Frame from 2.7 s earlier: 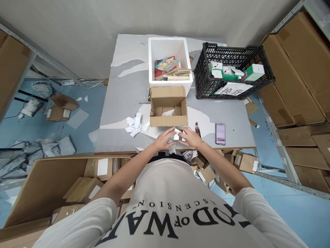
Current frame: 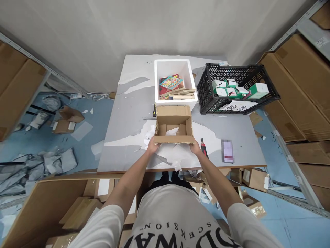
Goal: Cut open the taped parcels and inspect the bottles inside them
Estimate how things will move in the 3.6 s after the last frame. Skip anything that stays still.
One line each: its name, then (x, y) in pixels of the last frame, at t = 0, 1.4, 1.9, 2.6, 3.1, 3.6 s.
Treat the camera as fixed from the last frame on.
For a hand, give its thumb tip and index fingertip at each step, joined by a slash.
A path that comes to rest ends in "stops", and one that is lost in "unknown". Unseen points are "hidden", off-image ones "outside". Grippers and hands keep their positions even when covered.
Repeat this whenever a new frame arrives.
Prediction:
cardboard box with yellow tape and white label: (174, 127) (173, 138) (174, 145) (175, 128) (175, 135) (175, 134)
red and black utility knife: (204, 148) (204, 148) (204, 148) (204, 148) (203, 153) (194, 123)
left hand: (160, 142)/(160, 137) (159, 153)/(158, 149) (166, 151)/(154, 147) (167, 132)/(159, 135) (167, 140)/(158, 141) (167, 139)/(158, 141)
right hand: (187, 141)/(186, 136) (187, 154)/(188, 147) (191, 148)/(192, 153) (190, 129)/(192, 134) (196, 139)/(198, 142) (197, 133)/(196, 124)

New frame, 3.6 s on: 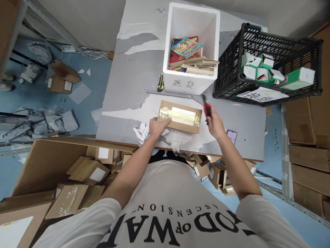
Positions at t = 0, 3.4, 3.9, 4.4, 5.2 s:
cardboard box with yellow tape and white label: (180, 116) hidden (209, 197) hidden hidden
red and black utility knife: (207, 109) (210, 138) stops
crumpled white paper: (141, 132) (141, 132) (141, 132) (141, 132) (177, 157)
clear plastic wrapping: (176, 146) (176, 146) (176, 146) (176, 146) (167, 144)
left hand: (170, 120)/(160, 120) (216, 209)/(224, 179) unknown

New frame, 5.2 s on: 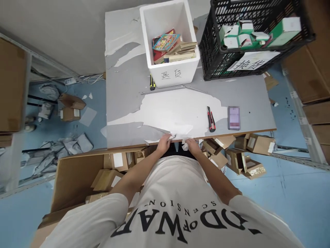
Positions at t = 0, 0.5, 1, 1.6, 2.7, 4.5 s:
crumpled white paper: (185, 145) (216, 162) hidden hidden hidden hidden
left hand: (170, 140)/(172, 136) (211, 160)/(215, 156) (214, 153)/(217, 146) (182, 131)/(181, 127) (124, 182)/(119, 181) unknown
right hand: (190, 145)/(185, 144) (219, 168)/(220, 159) (220, 154)/(223, 147) (225, 123)/(232, 120) (138, 143)/(134, 134) (80, 205)/(75, 199)

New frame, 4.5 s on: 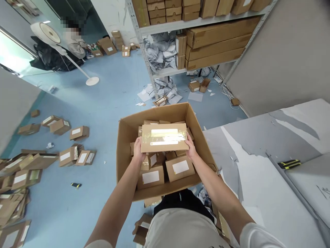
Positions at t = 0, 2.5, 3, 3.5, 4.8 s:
flat taped cardboard parcel with white labels: (164, 137) (287, 219) (289, 226) (290, 232) (281, 224)
right hand: (186, 140)/(183, 132) outside/(310, 241) unknown

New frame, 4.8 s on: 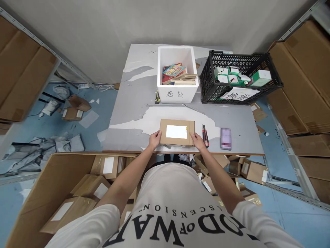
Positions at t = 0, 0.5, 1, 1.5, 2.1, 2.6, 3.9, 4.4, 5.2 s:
left hand: (160, 132)/(161, 131) (164, 144)/(163, 138) (159, 134)/(159, 133) (162, 126)/(159, 127) (157, 134)/(156, 129) (159, 135)/(159, 132) (162, 139)/(162, 136) (163, 127)/(162, 127) (165, 129)/(159, 125)
right hand: (192, 134)/(191, 133) (189, 147)/(190, 137) (193, 135)/(192, 136) (192, 128)/(189, 131) (190, 145)/(192, 135) (193, 136)/(192, 138) (190, 140)/(189, 137) (192, 128)/(192, 134) (203, 137)/(207, 135)

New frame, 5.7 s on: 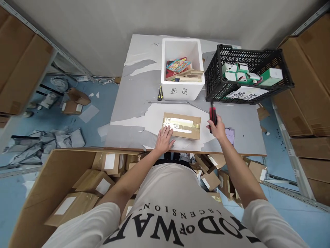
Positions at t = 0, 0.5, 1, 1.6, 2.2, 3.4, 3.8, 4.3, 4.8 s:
red and black utility knife: (213, 115) (175, 125) (192, 126) (221, 130) (208, 136) (205, 138) (210, 119) (197, 108) (201, 142)
left hand: (174, 140)/(173, 130) (176, 142)/(173, 129) (175, 141)/(172, 129) (177, 140)/(173, 129) (179, 139)/(174, 118) (166, 113)/(165, 110) (165, 125)/(163, 122) (171, 141)/(167, 140) (170, 110)/(170, 107)
right hand: (207, 122)/(210, 115) (180, 127)/(172, 122) (201, 129)/(191, 126) (222, 137)/(217, 127) (207, 142)/(208, 133) (203, 141)/(203, 139) (208, 119)/(207, 121) (195, 108)/(194, 109) (202, 144)/(201, 141)

